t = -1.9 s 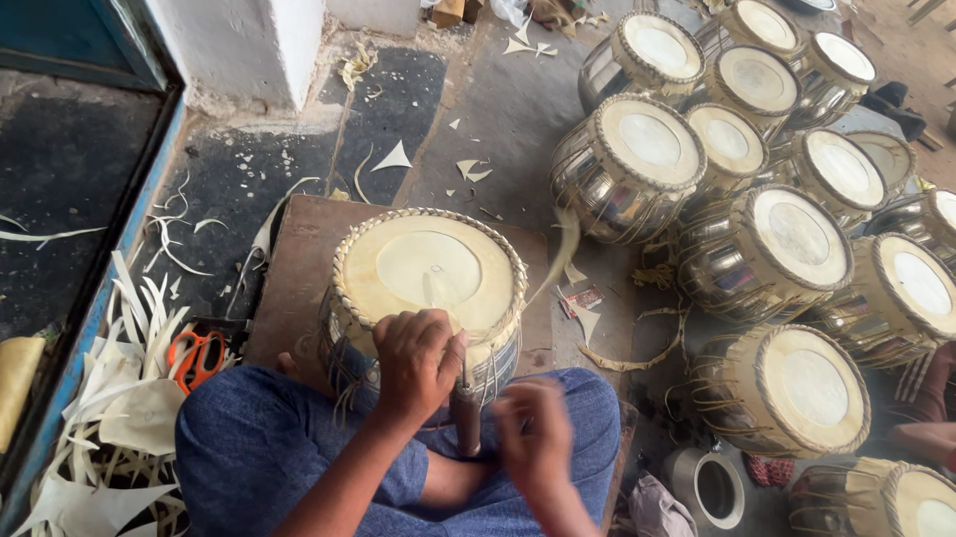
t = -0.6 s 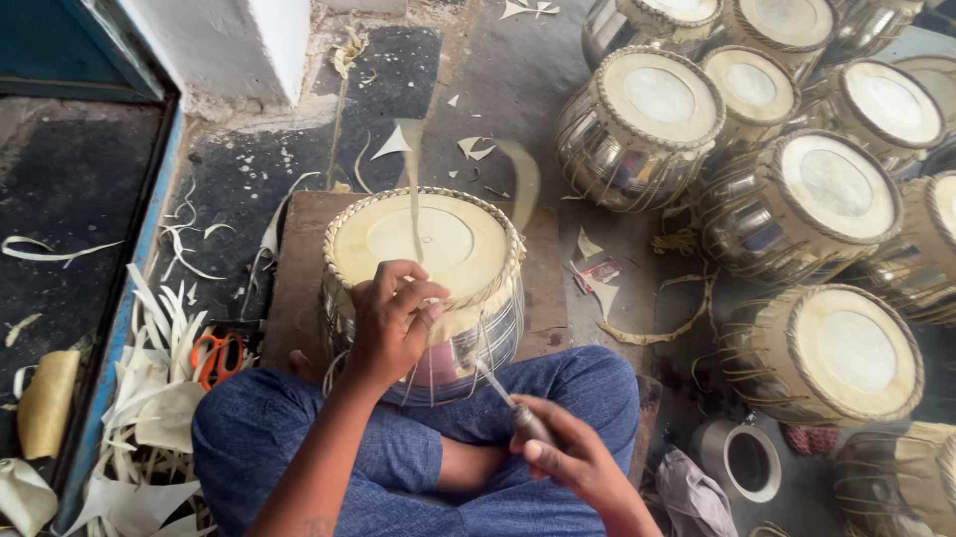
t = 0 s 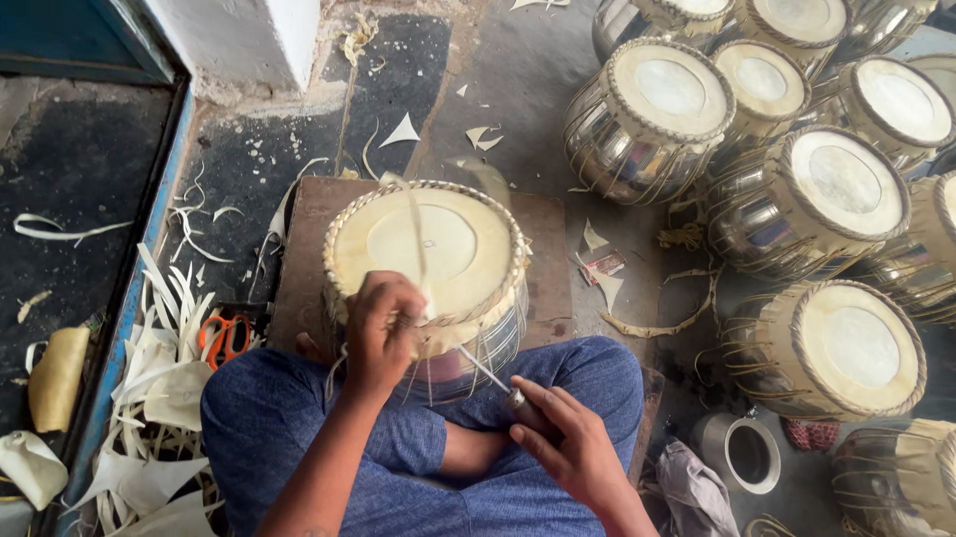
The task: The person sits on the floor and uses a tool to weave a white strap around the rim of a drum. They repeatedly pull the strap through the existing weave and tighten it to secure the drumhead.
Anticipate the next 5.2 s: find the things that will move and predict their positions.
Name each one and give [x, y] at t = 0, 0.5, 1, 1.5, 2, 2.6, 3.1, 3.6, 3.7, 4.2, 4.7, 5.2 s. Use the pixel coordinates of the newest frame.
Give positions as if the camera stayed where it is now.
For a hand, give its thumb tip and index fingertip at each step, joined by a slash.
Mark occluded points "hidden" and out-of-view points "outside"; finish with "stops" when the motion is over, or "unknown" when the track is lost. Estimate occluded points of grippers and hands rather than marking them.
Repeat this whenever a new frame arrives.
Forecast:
steel tabla drum with braided rim: [426, 272] [422, 267] [427, 254] [426, 268] [430, 292] [433, 290] [428, 280] stops
wooden-handled awl: [517, 397] [508, 394] [497, 355] [471, 352] [473, 395] [473, 386] [465, 384] stops
white rawhide strap: [418, 246] [550, 401] [550, 401] [550, 401] [550, 401] [550, 401] [557, 396] [518, 380] [516, 382] [502, 384] [424, 322] [409, 309]
left hand: [430, 302]/[423, 298] [410, 278]/[391, 265] [449, 283]/[445, 288] [463, 324]/[453, 323] [395, 319]/[391, 297] [382, 303]/[384, 296] [216, 283]/[202, 259] [336, 403]/[335, 399] [449, 463]/[443, 454] [503, 439]/[506, 449] [434, 333]/[429, 335] [437, 332]/[432, 340]
right hand: [512, 431]/[516, 374] [504, 428]/[512, 374] [490, 381]/[505, 337] [477, 395]/[472, 340] [471, 424]/[486, 383] [504, 415]/[503, 389] [585, 371]/[533, 394] [516, 423]/[513, 417] [510, 425]/[508, 419] [520, 449]/[516, 430] [520, 428]/[520, 417] [478, 396]/[473, 381]

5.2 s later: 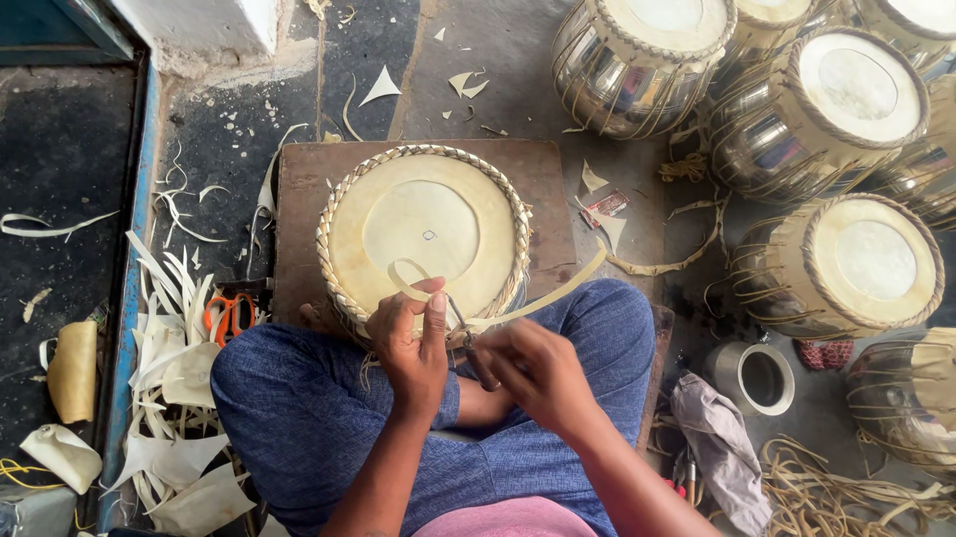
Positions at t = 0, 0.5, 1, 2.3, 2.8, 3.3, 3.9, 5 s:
steel tabla drum with braided rim: [424, 246] [424, 246] [425, 235] [429, 220] [430, 201] [416, 203] [429, 225] [422, 201]
wooden-handled awl: [474, 352] [474, 352] [474, 352] [459, 275] [473, 279] [508, 307] [487, 369] [482, 365]
white rawhide strap: [406, 279] [405, 276] [415, 277] [395, 185] [423, 166] [429, 201] [442, 259] [461, 270]
white rawhide strap: [553, 295] [483, 231] [496, 222] [512, 72] stops
left hand: [440, 295]/[436, 305] [437, 296]/[430, 302] [443, 294]/[436, 296] [442, 241]/[421, 202] [440, 202]/[443, 184] [412, 194]/[409, 188] [458, 278]/[430, 243] [444, 251]/[444, 232]
right hand: [489, 358]/[483, 343] [456, 300]/[447, 281] [452, 300]/[447, 282] [460, 318]/[461, 280] [470, 327]/[471, 285] [495, 339]/[508, 305] [513, 382]/[513, 363] [466, 290]/[488, 290]

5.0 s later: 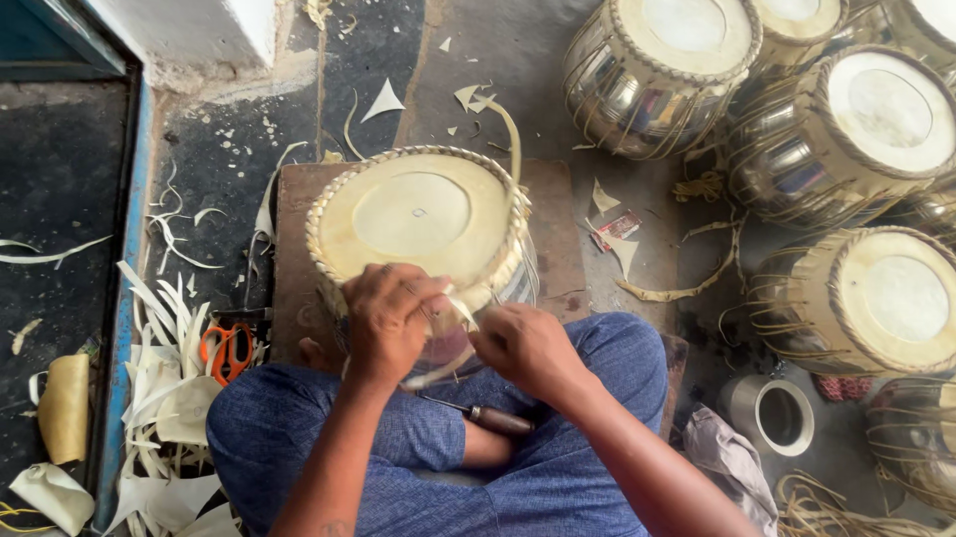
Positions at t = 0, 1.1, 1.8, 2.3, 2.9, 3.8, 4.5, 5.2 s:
steel tabla drum with braided rim: [421, 248] [434, 242] [429, 248] [420, 235] [419, 241] [437, 271] [427, 275] [442, 282]
wooden-handled awl: [485, 416] [486, 410] [545, 336] [537, 330] [529, 327] [503, 374] [500, 390] [496, 408]
white rawhide strap: [463, 316] [491, 326] [491, 326] [491, 326] [491, 326] [491, 326] hidden hidden
white rawhide strap: [514, 157] [514, 157] [514, 157] [514, 157] [514, 157] [514, 157] [508, 418] [517, 389]
left hand: [445, 298]/[445, 280] [460, 275]/[450, 250] [460, 264]/[447, 251] [488, 284]/[443, 264] [488, 289]/[435, 273] [481, 322]/[455, 315] [453, 362]/[453, 356] [501, 414]/[489, 394]
right hand: [468, 336]/[491, 335] [495, 412]/[505, 393] [549, 365]/[551, 319] [548, 355]/[543, 304] [537, 353]/[534, 309] [499, 402]/[511, 359] [504, 416]/[503, 429] [534, 424]/[521, 412]

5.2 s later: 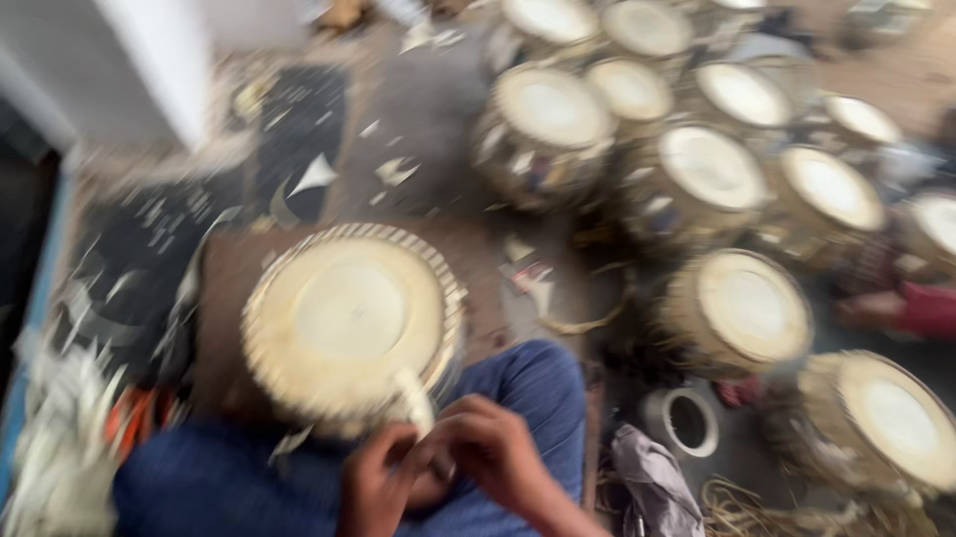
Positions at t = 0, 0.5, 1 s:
steel tabla drum with braided rim: [356, 327] [332, 327] [328, 324]
white rawhide strap: [414, 400] [351, 365] [352, 356]
left hand: [428, 454]/[415, 436] [372, 389]/[369, 380] [373, 381]/[367, 378]
right hand: [452, 451]/[437, 438] [473, 419]/[474, 399] [425, 412]/[424, 394]

